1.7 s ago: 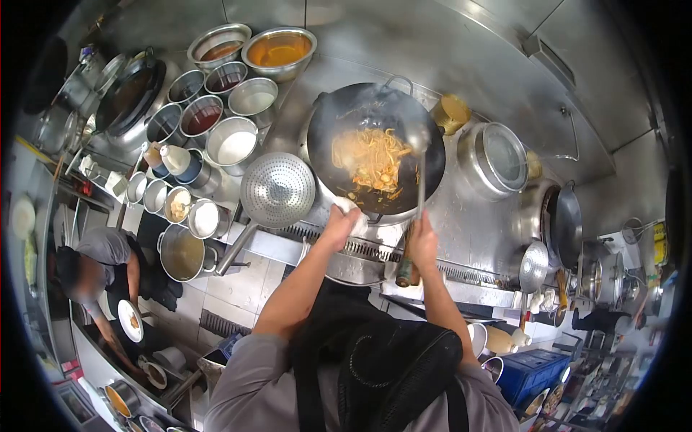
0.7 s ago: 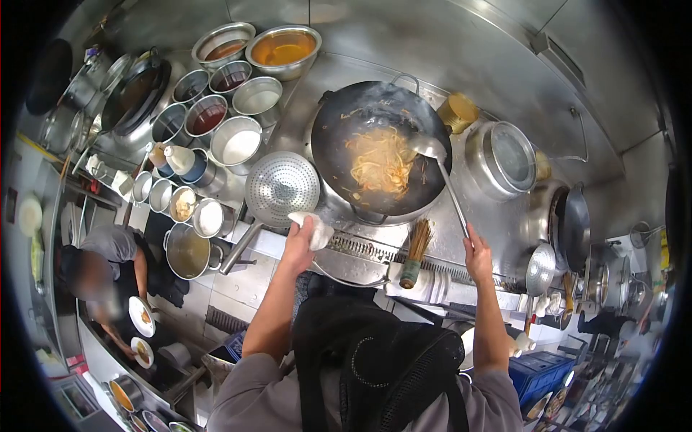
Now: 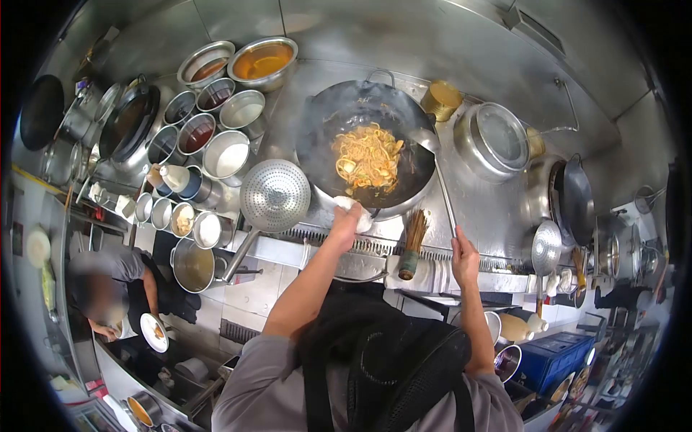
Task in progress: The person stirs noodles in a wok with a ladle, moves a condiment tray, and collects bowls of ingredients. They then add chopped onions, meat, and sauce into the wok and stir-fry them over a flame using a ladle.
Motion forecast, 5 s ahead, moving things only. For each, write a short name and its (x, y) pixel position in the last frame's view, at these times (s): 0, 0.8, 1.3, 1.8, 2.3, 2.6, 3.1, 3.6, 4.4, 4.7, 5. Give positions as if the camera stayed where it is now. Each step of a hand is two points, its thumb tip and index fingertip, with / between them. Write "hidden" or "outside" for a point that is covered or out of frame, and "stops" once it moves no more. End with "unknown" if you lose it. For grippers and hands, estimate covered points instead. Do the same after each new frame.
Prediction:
steel ladle with wooden handle: (444, 192) (445, 234) (436, 238) (444, 246) stops
black wok of noodles: (365, 144) (382, 153) stops
white cloth: (356, 213) (284, 250) (286, 247) hidden hidden hidden hidden hidden (286, 260) stops
left hand: (358, 203)/(354, 204) (293, 258)/(285, 245) (304, 263)/(284, 244) (348, 303)/(354, 294) (357, 336)/(364, 329) (358, 368)/(365, 361) (363, 393)/(370, 385) (381, 406)/(384, 391) (441, 362)/(440, 359) (443, 359)/(440, 357) (442, 358)/(443, 352)
right hand: (456, 242)/(459, 227) (440, 272)/(451, 257) (442, 276)/(455, 259) (434, 344)/(448, 331) (335, 402)/(339, 399) (340, 415)/(346, 411) (336, 425)/(333, 419) outside/(347, 428) outside (503, 422)/(503, 418) (513, 406)/(509, 405)

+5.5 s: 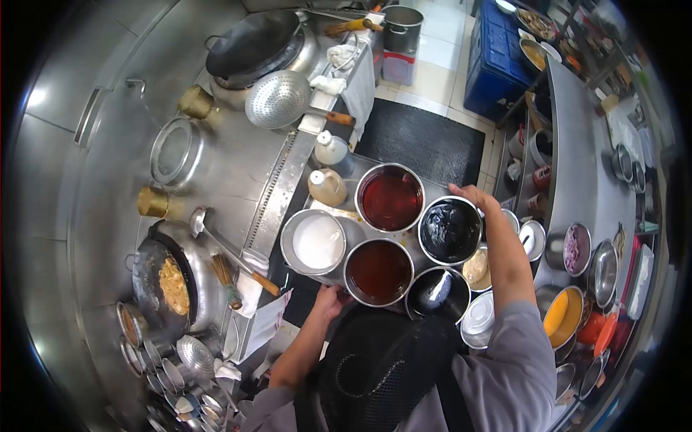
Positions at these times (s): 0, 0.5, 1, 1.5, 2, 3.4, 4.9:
steel condiment cart with sauce pots: (409, 246) (410, 240) (422, 229) (428, 210) (424, 207) (436, 180) (501, 129)
left hand: (341, 285)/(338, 275) (344, 280)/(338, 269) (348, 259)/(343, 249) (351, 237)/(348, 228) (349, 239)/(344, 229) (361, 188)/(355, 178) (418, 137)/(421, 131)
right hand: (449, 186)/(455, 198) (453, 183)/(457, 197) (470, 173)/(472, 191) (472, 162)/(474, 181) (473, 164)/(474, 183) (499, 178)/(491, 193) (530, 199)/(519, 218)

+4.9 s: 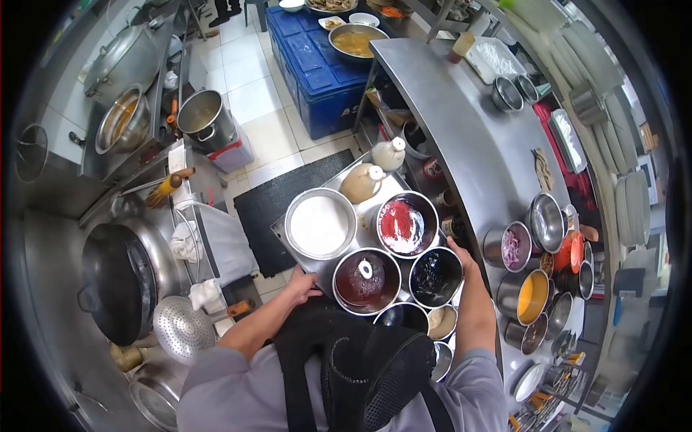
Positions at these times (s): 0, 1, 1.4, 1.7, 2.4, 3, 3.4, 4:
steel condiment cart with sauce pots: (400, 270) (417, 225) (413, 232) (400, 256) (235, 128) hidden hidden hidden
left hand: (317, 279)/(311, 263) (341, 238)/(339, 225) (342, 238)/(343, 226) (340, 241)/(341, 235) (234, 213)/(232, 210) (194, 202)/(195, 199) (192, 210)/(194, 216) (194, 230)/(200, 236)
right hand: (448, 238)/(445, 251) (466, 243)/(458, 253) (473, 245)/(463, 251) (484, 250)/(480, 255) (262, 34)/(272, 23) (123, 40)/(125, 41) (96, 49)/(99, 43) (101, 26)/(97, 27)

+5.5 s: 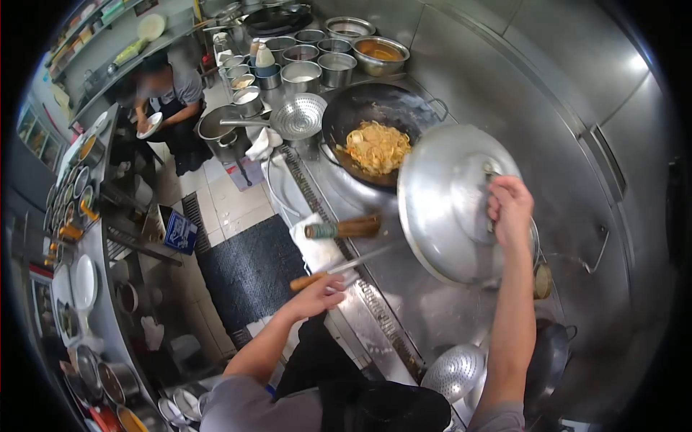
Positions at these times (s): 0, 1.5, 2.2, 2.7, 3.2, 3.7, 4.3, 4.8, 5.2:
large aluminium pot lid: (463, 205) (385, 131) stops
long steel ladle with wooden handle: outside outside outside outside outside outside (565, 411) (514, 381) (515, 347)
perforated steel skimmer with wooden handle: (454, 376) (454, 376) (454, 376) (453, 374) (462, 387) (456, 423) outside (453, 401) (449, 391)
left hand: (343, 296)/(343, 281) (325, 152)/(322, 165) (436, 431)/(436, 421) (415, 430)/(419, 418) (406, 429)/(418, 419) outside outside (402, 427)/(388, 411) (404, 428)/(406, 415)
right hand: (495, 186)/(496, 180) (546, 336)/(558, 327) outside outside outside outside outside outside (461, 410)/(465, 409)

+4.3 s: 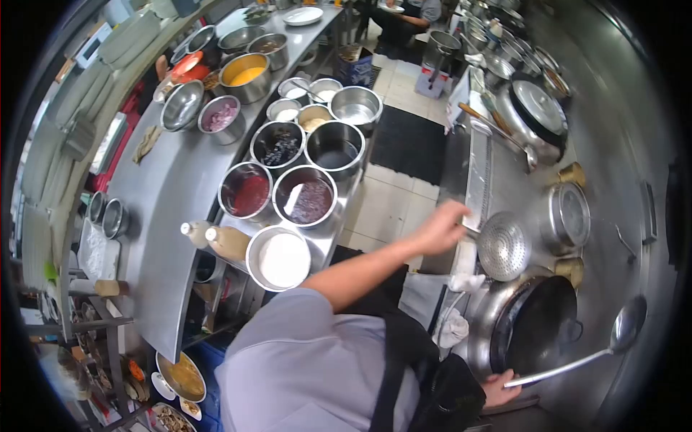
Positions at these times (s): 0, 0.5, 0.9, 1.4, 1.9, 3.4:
long steel ladle with wooden handle: (568, 365) (568, 216) (567, 154) (517, 90) (445, 32) (421, 29)
perforated steel skimmer with wooden handle: (502, 245) (509, 238) (514, 223) hidden hidden hidden
stacked steel bowls of ingredients: (257, 14) (257, 14) (257, 14) (257, 14) (257, 14) (280, 7)
left hand: (463, 228)/(467, 214) (458, 231)/(453, 217) (461, 231)/(461, 235) (426, 37)/(424, 39) (266, 12)/(266, 23) (284, 15)/(278, 17)
right hand: (513, 370)/(518, 373) (523, 259)/(526, 261) (535, 193)/(536, 199) (509, 116)/(513, 122) (448, 54)/(453, 57) (441, 59)/(447, 60)

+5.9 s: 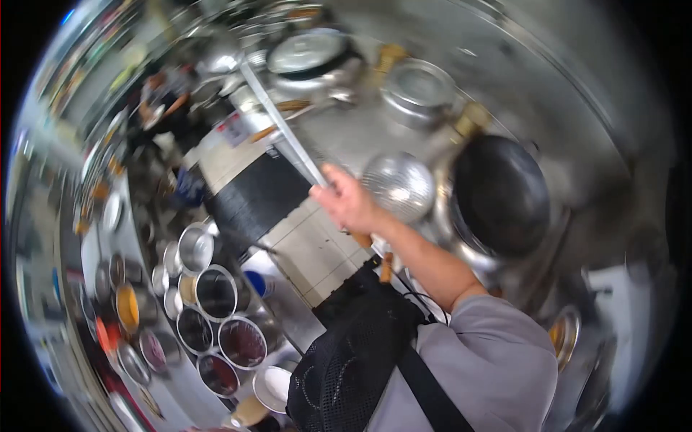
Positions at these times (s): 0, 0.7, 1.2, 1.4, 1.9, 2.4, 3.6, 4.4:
long steel ladle with wooden handle: (290, 135) (569, 276) (547, 377) (545, 380) (546, 384) (554, 389) (558, 378) (515, 280)
left hand: (186, 430)/outside (464, 258)/(474, 249) (489, 257)/(492, 253) (490, 257)/(493, 253) (489, 257)/(492, 252) (474, 265)/(484, 253) (470, 283)/(484, 271) (383, 356)/(382, 339)
right hand: (314, 191)/(315, 179) (537, 321)/(538, 315) (516, 394)/(518, 393) (518, 397)/(518, 396) (523, 402)/(520, 399) (539, 409)/(531, 410) (543, 407)/(537, 400) (509, 307)/(516, 299)

